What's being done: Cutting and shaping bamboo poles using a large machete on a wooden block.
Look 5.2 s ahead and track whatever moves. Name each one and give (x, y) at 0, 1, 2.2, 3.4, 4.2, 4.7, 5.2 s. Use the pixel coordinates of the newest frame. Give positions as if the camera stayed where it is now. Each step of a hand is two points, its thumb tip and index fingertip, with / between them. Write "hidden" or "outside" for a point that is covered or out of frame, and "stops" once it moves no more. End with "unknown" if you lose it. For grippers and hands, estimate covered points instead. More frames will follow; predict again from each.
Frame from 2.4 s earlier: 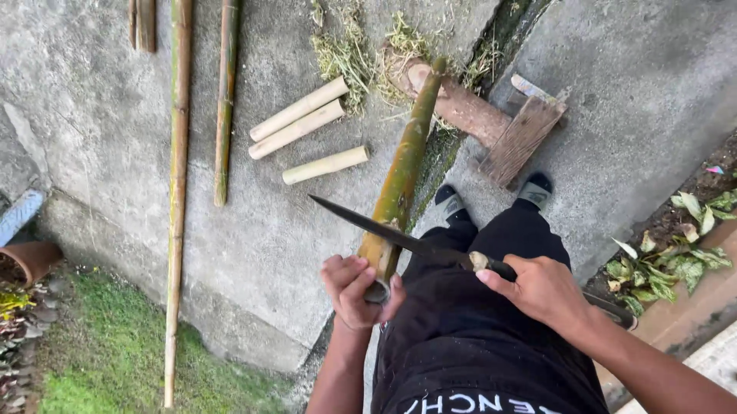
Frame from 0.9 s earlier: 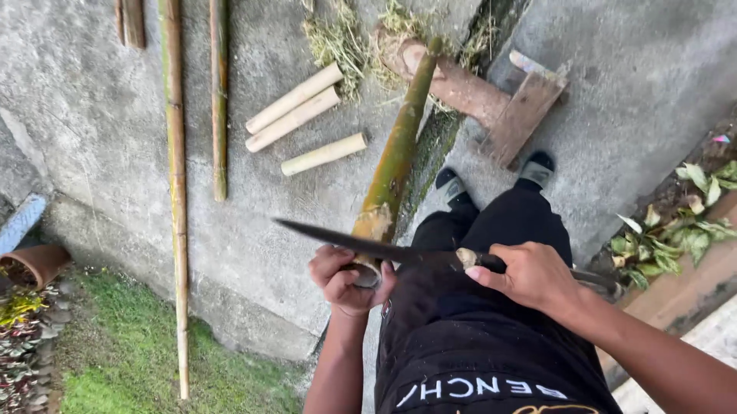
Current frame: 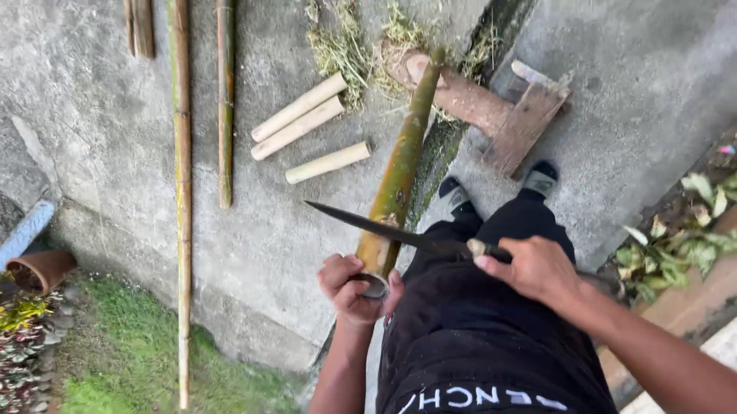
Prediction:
green and yellow bamboo pole: (400, 173) (401, 177) (412, 178) (393, 194) (394, 191) (388, 197) (324, 208)
large black-handled machete: (455, 247) (456, 250) (474, 251) (453, 263) (458, 250) (520, 234) (643, 221)
left hand: (393, 271)/(360, 288) (395, 274)/(364, 291) (404, 263)/(377, 277) (392, 295)/(360, 294) (388, 284)/(340, 311) (386, 282)/(338, 249) (306, 273)/(270, 270)
right hand: (476, 271)/(501, 261) (475, 272)/(512, 276) (492, 271)/(530, 284) (476, 282)/(504, 285) (481, 277)/(515, 287) (522, 259)/(550, 273) (618, 246)/(638, 261)

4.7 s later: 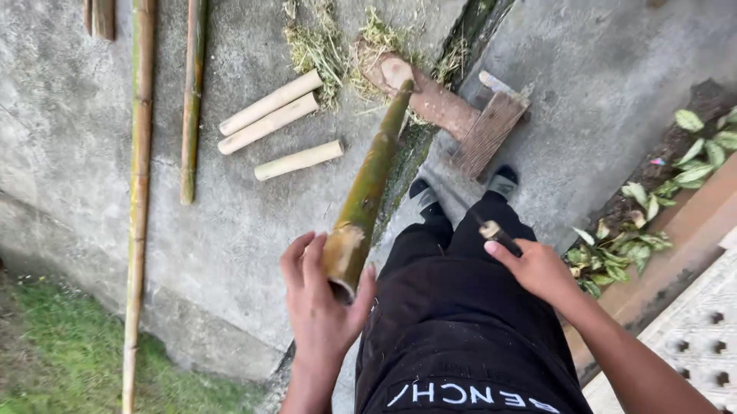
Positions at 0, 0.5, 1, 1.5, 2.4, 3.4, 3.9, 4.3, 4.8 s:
green and yellow bamboo pole: (371, 184) (307, 193) (250, 166) (263, 171) (231, 93) (246, 38) (257, 46) (268, 67) (265, 82)
large black-handled machete: (487, 228) (591, 217) (556, 185) (558, 135) (525, 189) (383, 141) (388, 147) (371, 155) (377, 148)
left hand: (367, 267)/(321, 233) (286, 259)/(249, 255) (234, 232)/(170, 224) (281, 158)/(246, 166) (239, 132)/(152, 98) (182, 55)/(143, 39) (152, 46)/(129, 45) (159, 90)/(147, 67) (161, 113)/(145, 98)
right hand: (488, 250)/(513, 264) (570, 239)/(587, 252) (555, 212)/(580, 222) (560, 172)/(572, 174) (521, 214)/(535, 224) (396, 153)/(406, 187) (400, 151)/(408, 180) (389, 166)/(405, 190) (392, 155)/(395, 178)

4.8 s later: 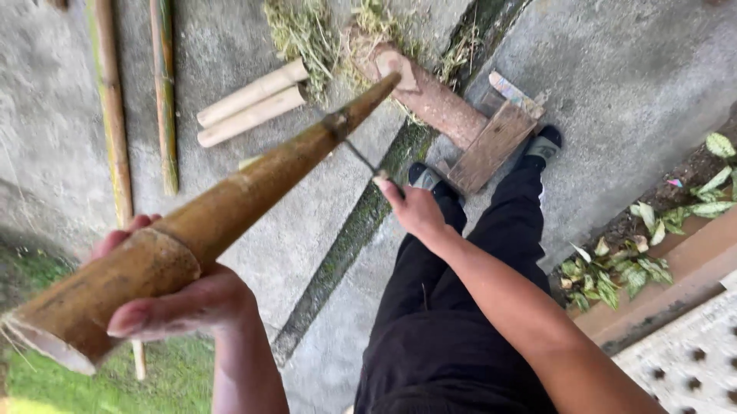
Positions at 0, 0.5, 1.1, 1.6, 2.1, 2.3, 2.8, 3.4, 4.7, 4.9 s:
green and yellow bamboo pole: (236, 201) (236, 207) (237, 217) (243, 237) (267, 237) (281, 234) (299, 242) (311, 242) (305, 228) (299, 230)
large black-handled machete: (374, 170) (387, 173) (374, 186) (397, 167) (396, 181) (389, 185) (403, 181) (411, 174) (409, 185) (398, 195)
left hand: (108, 323)/(90, 252) (112, 331)/(91, 266) (115, 348)/(49, 306) (158, 376)/(85, 322) (207, 401)/(132, 332) (246, 392)/(168, 345) (210, 361)/(189, 346) (241, 392)/(229, 348) (260, 364)/(184, 350) (252, 372)/(173, 354)
right hand: (390, 184)/(393, 200) (390, 196)/(402, 214) (389, 202)/(403, 217) (412, 178)/(425, 183) (406, 199)/(418, 209) (406, 198)/(424, 211) (415, 189)/(433, 206) (423, 193)/(441, 208) (417, 200)/(429, 214) (415, 204)/(433, 219)

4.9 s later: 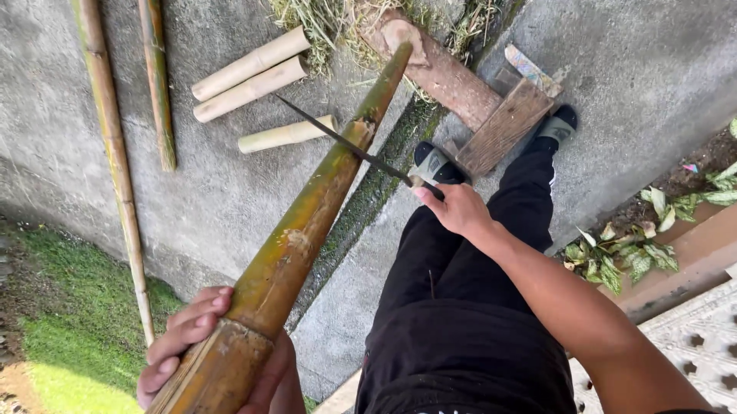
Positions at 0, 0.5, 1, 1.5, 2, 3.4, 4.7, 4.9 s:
green and yellow bamboo pole: (297, 230) (306, 239) (280, 233) (285, 238) (281, 235) (296, 242) (286, 237) (284, 234)
large black-handled machete: (403, 177) (415, 172) (403, 177) (408, 171) (387, 177) (415, 170) (395, 184) (402, 166)
left hand: (251, 387)/(169, 366) (287, 337)/(200, 359) outside/(118, 374) (211, 413)/(146, 363) outside/(132, 368) outside/(170, 364) (206, 409)/(135, 365) (189, 387)/(131, 351)
right hand: (421, 188)/(439, 202) (430, 182)/(449, 201) (417, 188)/(430, 197) (412, 197)/(429, 208) (405, 189)/(426, 199) (421, 192)/(438, 207) (411, 202)/(425, 212) (414, 176)/(428, 194)

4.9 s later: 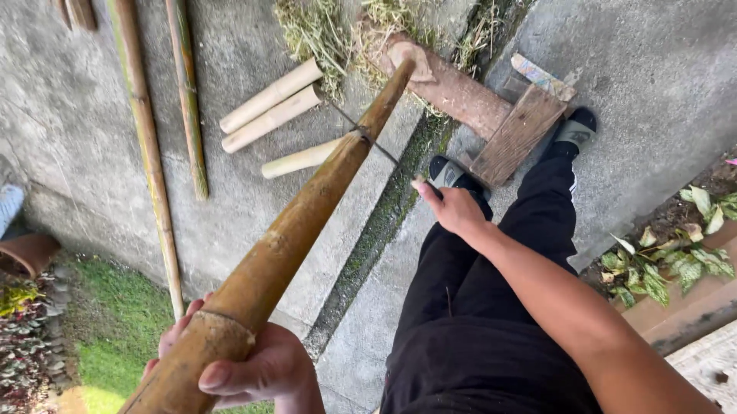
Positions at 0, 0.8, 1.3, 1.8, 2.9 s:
green and yellow bamboo pole: (286, 236) (281, 235) (283, 234) (283, 239) (293, 251)
large black-handled machete: (410, 175) (411, 179) (392, 186) (402, 187) (406, 190)
left hand: (193, 373)/(146, 343) (211, 356)/(147, 360) (214, 356)/(161, 353) (209, 361)/(165, 341) (226, 382)/(162, 380)
right hand: (421, 184)/(438, 201) (414, 204)/(427, 217) (411, 199)/(434, 213) (416, 201)/(438, 210) (416, 204)/(437, 222)

